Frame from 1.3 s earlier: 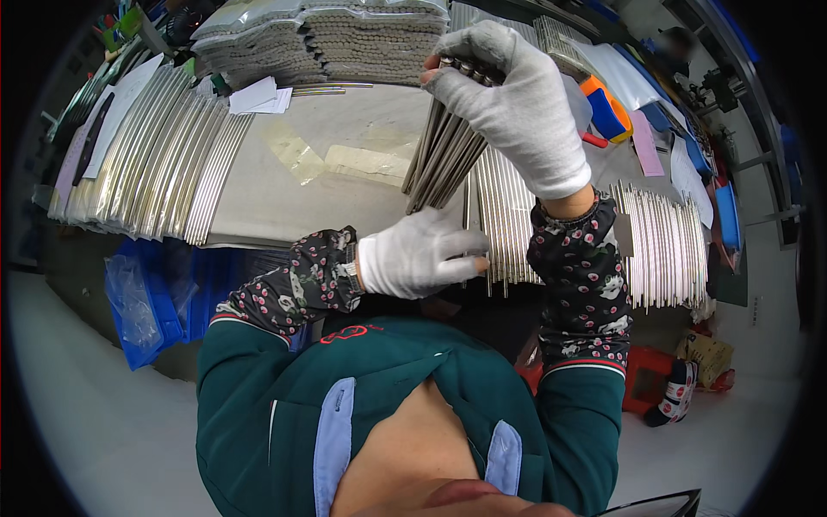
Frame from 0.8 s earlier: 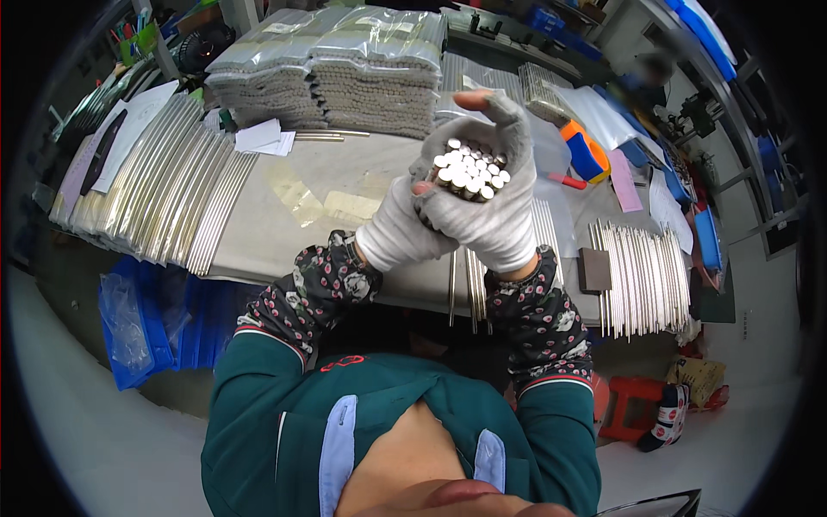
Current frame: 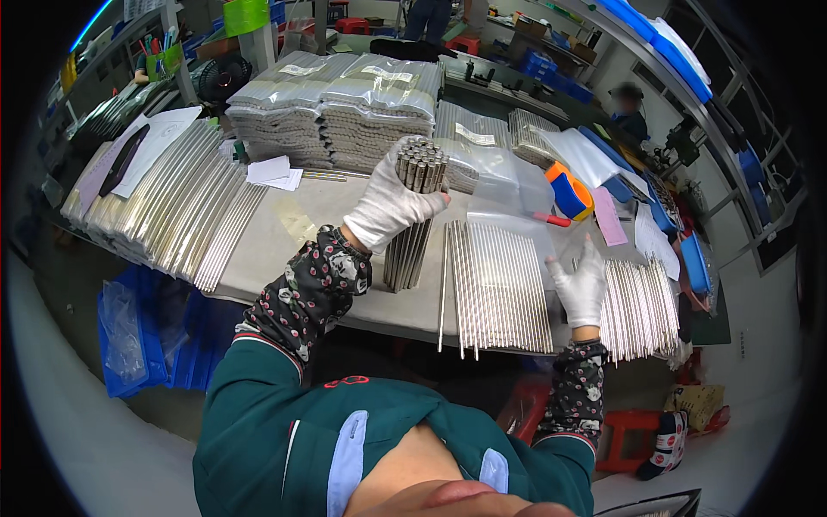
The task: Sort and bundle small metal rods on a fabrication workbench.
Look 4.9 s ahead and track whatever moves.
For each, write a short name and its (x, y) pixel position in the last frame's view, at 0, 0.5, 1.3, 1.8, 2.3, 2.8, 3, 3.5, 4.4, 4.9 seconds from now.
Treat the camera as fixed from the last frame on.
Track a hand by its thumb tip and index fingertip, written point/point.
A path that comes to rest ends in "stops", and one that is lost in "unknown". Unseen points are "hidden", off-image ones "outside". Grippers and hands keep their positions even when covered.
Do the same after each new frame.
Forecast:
bundle of metal rods: (412, 222) (437, 219) (429, 216) (429, 217) (423, 220) (419, 221) (421, 222) (409, 223) (384, 305) (438, 216)
dark brown sanding block: (578, 268) (580, 230) (472, 129) (468, 138) (441, 143) (421, 148) (464, 143) (535, 256) (547, 267) (547, 267)
left hand: (450, 201)/(440, 158) (472, 200)/(473, 160) (468, 198)/(466, 155) (471, 198)/(467, 148) (462, 198)/(455, 149) (467, 199)/(457, 151) (461, 202)/(458, 153) (450, 200)/(441, 172) (392, 260)/(405, 252) (467, 223)/(468, 164)
right hand: (545, 262)/(587, 235) (572, 238)/(585, 214) (468, 147)/(469, 118) (468, 153)/(471, 126) (457, 163)/(456, 128) (451, 151)/(445, 115) (470, 149)/(471, 123) (521, 259)/(545, 243) (354, 328)/(352, 310) (429, 283)/(415, 274)

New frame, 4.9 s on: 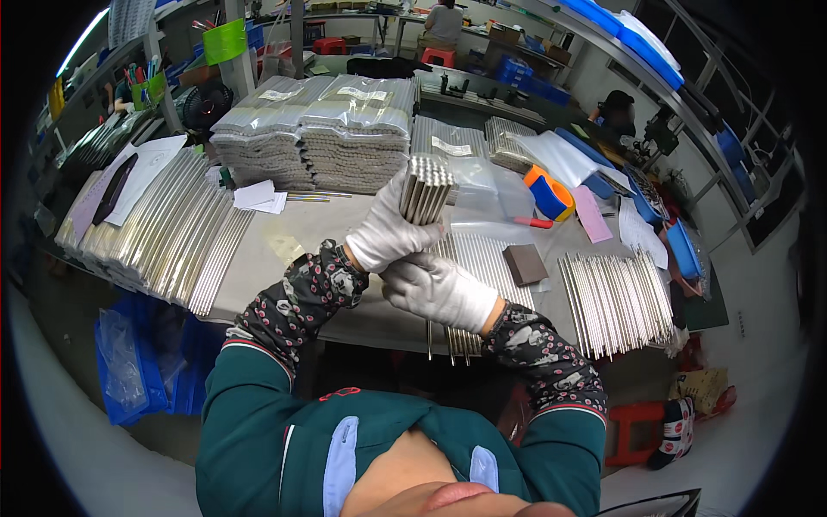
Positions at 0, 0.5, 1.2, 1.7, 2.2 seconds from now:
bundle of metal rods: (415, 226) (408, 228) (415, 222) (405, 239) (431, 331)
dark brown sanding block: (525, 265) (521, 259) (459, 140) (540, 249) (517, 281)
left hand: (442, 231)/(439, 174) (438, 225)/(431, 170) (444, 216)/(440, 174) (424, 250)/(417, 206) (430, 325)/(426, 310)
right hand: (412, 291)/(398, 284) (512, 269)/(535, 246) (455, 150)/(461, 128) (529, 251)/(549, 241) (466, 322)/(424, 352)

